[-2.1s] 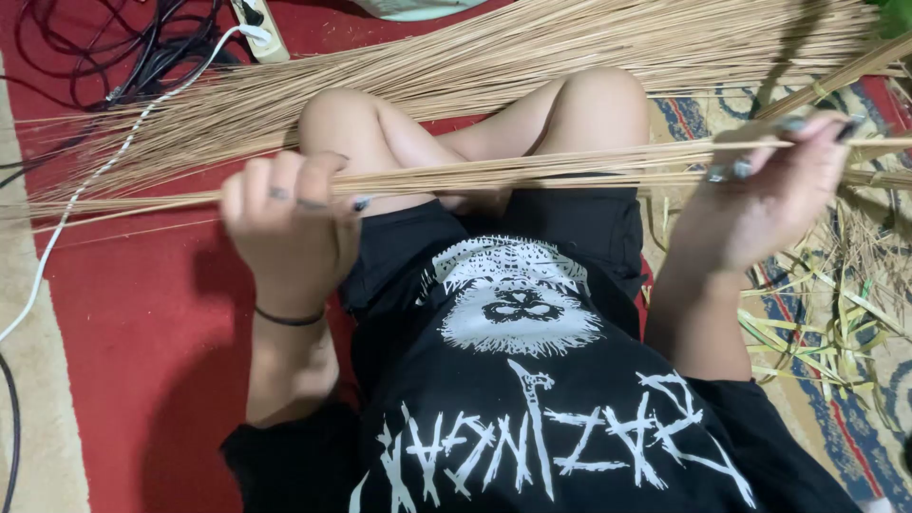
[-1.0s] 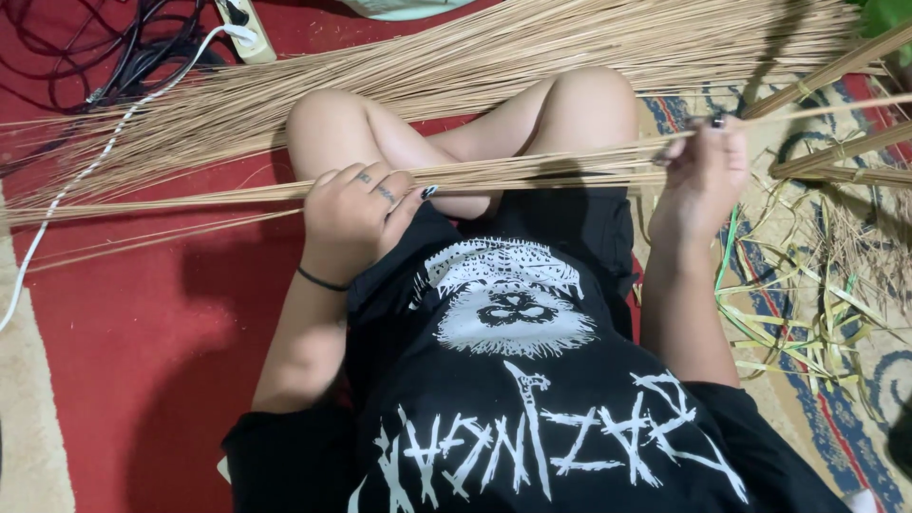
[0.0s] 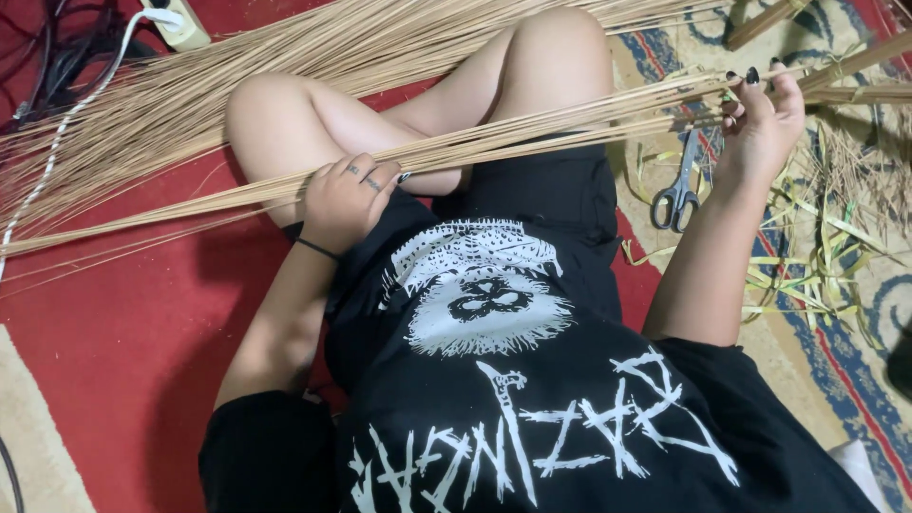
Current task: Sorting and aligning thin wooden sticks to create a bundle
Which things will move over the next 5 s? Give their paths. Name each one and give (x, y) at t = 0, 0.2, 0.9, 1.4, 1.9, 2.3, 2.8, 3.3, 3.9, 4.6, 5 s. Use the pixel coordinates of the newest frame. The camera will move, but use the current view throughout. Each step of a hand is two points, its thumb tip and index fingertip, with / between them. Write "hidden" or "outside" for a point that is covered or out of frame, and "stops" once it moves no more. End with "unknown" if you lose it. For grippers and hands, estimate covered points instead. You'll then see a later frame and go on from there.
small bundle of thin wooden sticks: (370, 167) (372, 162) (405, 175) (419, 183) (375, 201) (365, 199) (359, 196) (348, 190) (345, 195) (341, 137) (346, 135)
left hand: (395, 180)/(395, 170) (383, 170)/(384, 163) (421, 182)/(397, 145) (410, 176)/(414, 169) (430, 184)/(436, 163) (432, 185)/(437, 169) (440, 187)/(435, 166) (436, 174)/(431, 157) (443, 180)/(433, 163) (387, 123)/(400, 108) (374, 132)/(343, 168)
right hand: (744, 86)/(769, 73) (745, 91)/(827, 70) (721, 116)/(743, 92) (751, 88)/(739, 82) (711, 99)/(699, 107) (751, 50)/(676, 70) (766, 29)/(666, 53) (710, 38)/(654, 58) (701, 50)/(658, 57) (634, 127)/(644, 108) (701, 11)/(677, 34)

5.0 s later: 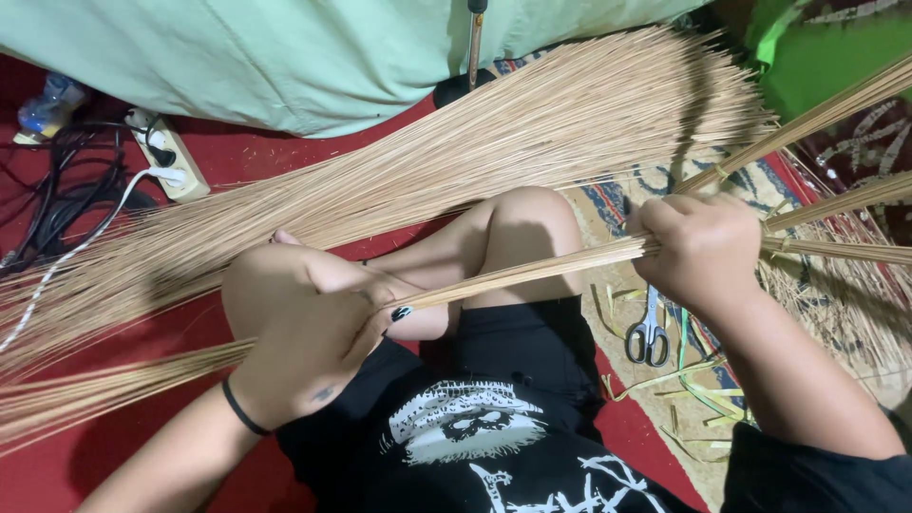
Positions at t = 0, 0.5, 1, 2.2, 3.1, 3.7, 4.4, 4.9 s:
small bundle of thin wooden sticks: (363, 316) (391, 335) (395, 320) (372, 300) (379, 307) (376, 307) (380, 325) (336, 278)
left hand: (390, 315)/(358, 342) (400, 339)/(353, 375) (421, 335)/(415, 320) (373, 285)/(386, 285) (418, 313)/(414, 300) (382, 314)/(399, 291) (425, 325)/(412, 327) (352, 279)/(354, 265)
right hand: (657, 219)/(641, 234) (686, 204)/(709, 259) (669, 201)/(691, 248) (851, 141)/(723, 128) (827, 175)/(684, 150) (809, 226)/(744, 151) (700, 201)/(725, 239) (612, 220)/(612, 213)

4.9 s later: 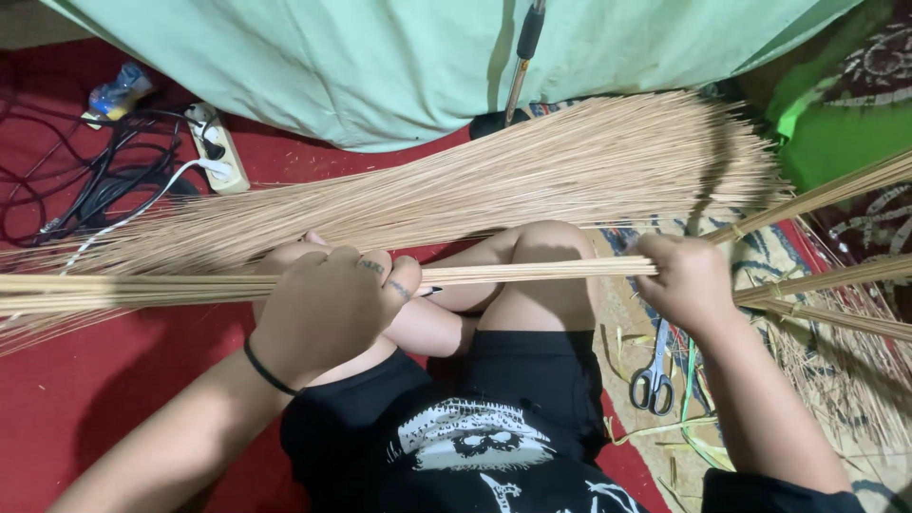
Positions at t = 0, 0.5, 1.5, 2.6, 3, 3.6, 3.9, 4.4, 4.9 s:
small bundle of thin wooden sticks: (370, 281) (388, 306) (363, 305) (359, 354) (365, 351) (429, 327) (434, 329) (427, 339) (413, 360)
left hand: (391, 281)/(395, 268) (434, 312)/(402, 309) (441, 296)/(434, 306) (473, 332)/(438, 333) (489, 352)/(459, 339) (445, 328)/(436, 320) (450, 341)/(426, 341) (426, 331)/(434, 331) (410, 373)/(364, 345)
right hand: (634, 261)/(634, 255) (693, 244)/(700, 291) (602, 295)/(612, 296) (574, 325)/(545, 313) (522, 341)/(531, 336) (557, 334)/(558, 314) (526, 332)/(537, 316) (540, 339)/(543, 335) (625, 326)/(611, 321)

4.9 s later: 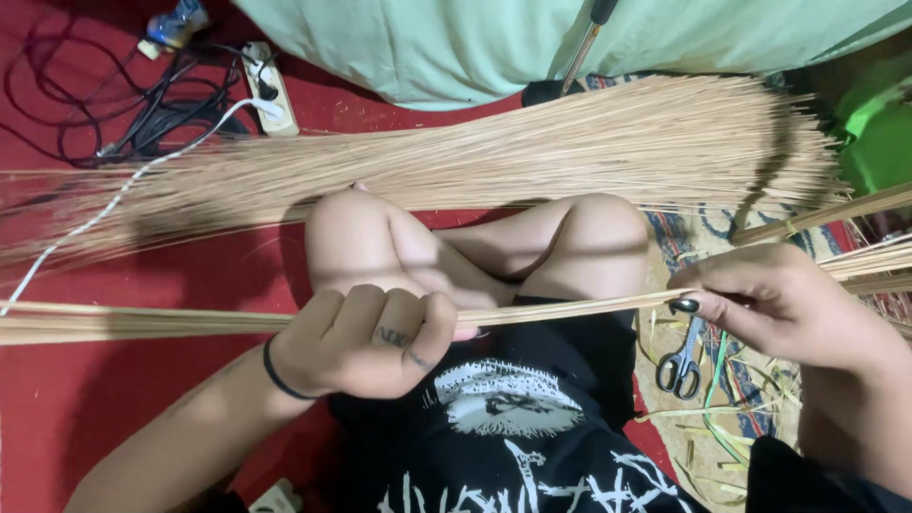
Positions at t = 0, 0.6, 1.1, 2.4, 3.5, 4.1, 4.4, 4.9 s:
small bundle of thin wooden sticks: (477, 316) (475, 282) (474, 279) (405, 266) (388, 288) (399, 285) stops
left hand: (481, 326)/(446, 291) (468, 285)/(453, 279) (488, 287)/(476, 277) (505, 277)/(489, 273) (495, 304)/(483, 287) (496, 291)/(489, 284) stops
right hand: (694, 307)/(675, 301) (591, 284)/(594, 266) (560, 286)/(563, 278) (711, 258)/(710, 288) (766, 243)/(676, 236) (794, 245)/(711, 228) (787, 249)/(711, 227) (762, 237)/(662, 226)

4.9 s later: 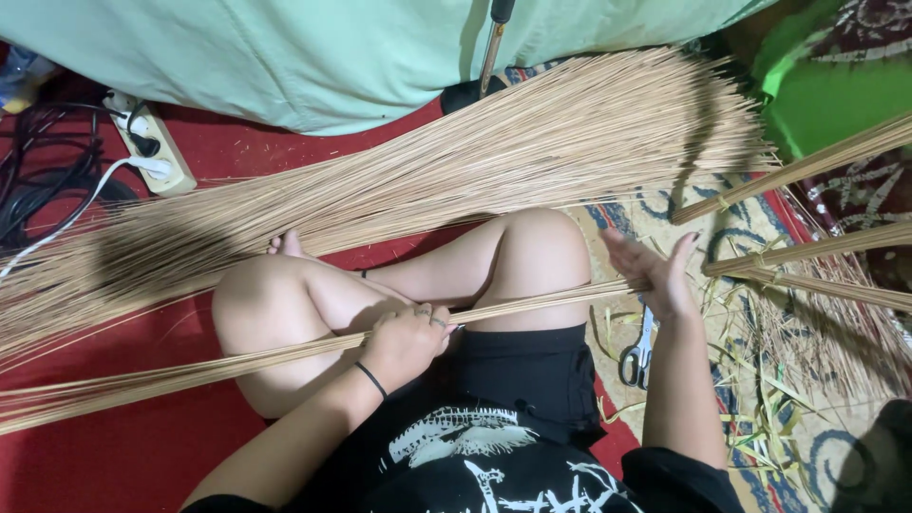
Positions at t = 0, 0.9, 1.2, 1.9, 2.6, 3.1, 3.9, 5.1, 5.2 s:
small bundle of thin wooden sticks: (335, 343) (335, 355) (348, 347) (318, 353) stops
single thin wooden stick: hidden hidden hidden hidden (301, 426) outside (233, 508) (249, 502) (249, 500)
left hand: (450, 326)/(432, 324) (461, 340)/(452, 284) (484, 302)/(469, 273) (458, 274)/(449, 255) (355, 396)/(380, 416) (480, 425)/(483, 447) (496, 447)/(501, 467) (451, 435)/(473, 446) (462, 437)/(480, 449)
right hand: (704, 237)/(605, 229) (487, 160)/(470, 138) (491, 185)/(486, 169) (490, 133)/(494, 140) (597, 370)/(594, 362) (486, 436)/(483, 438) (524, 409)/(534, 456) (531, 410)/(518, 430) (537, 417)/(520, 427)

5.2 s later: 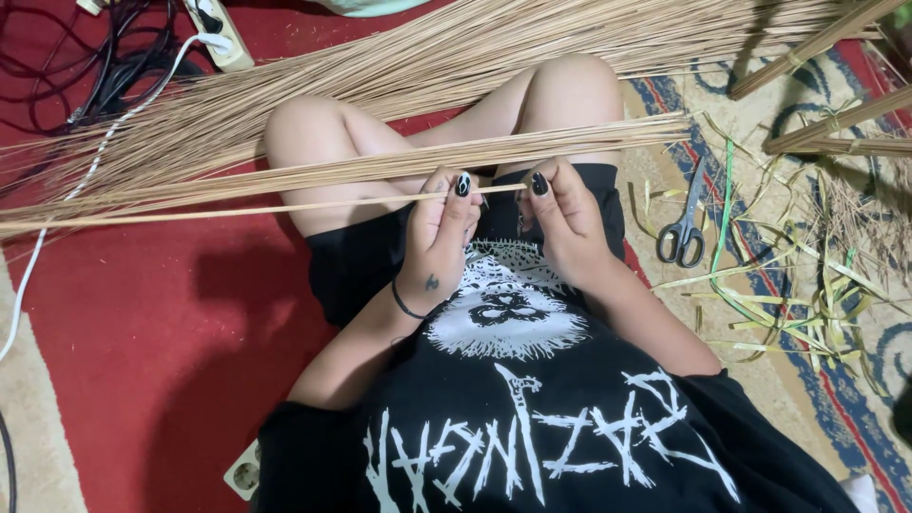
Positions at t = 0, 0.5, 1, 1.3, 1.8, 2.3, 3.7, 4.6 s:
single thin wooden stick: (271, 209) (268, 223) (275, 246) (265, 231) (284, 207) (324, 215) (252, 255) (269, 217)
left hand: (461, 185)/(480, 206) (449, 187)/(483, 217) (475, 198)/(489, 229) (473, 196)/(489, 212) (457, 186)/(471, 226) (444, 194)/(459, 221) (494, 211)/(501, 234) (489, 160)/(492, 187)
right hand: (539, 181)/(525, 202) (546, 187)/(531, 207) (558, 176)/(561, 233) (547, 185)/(535, 216) (575, 180)/(571, 208) (659, 142)/(614, 182) (548, 190)/(556, 237) (539, 157)/(531, 199)

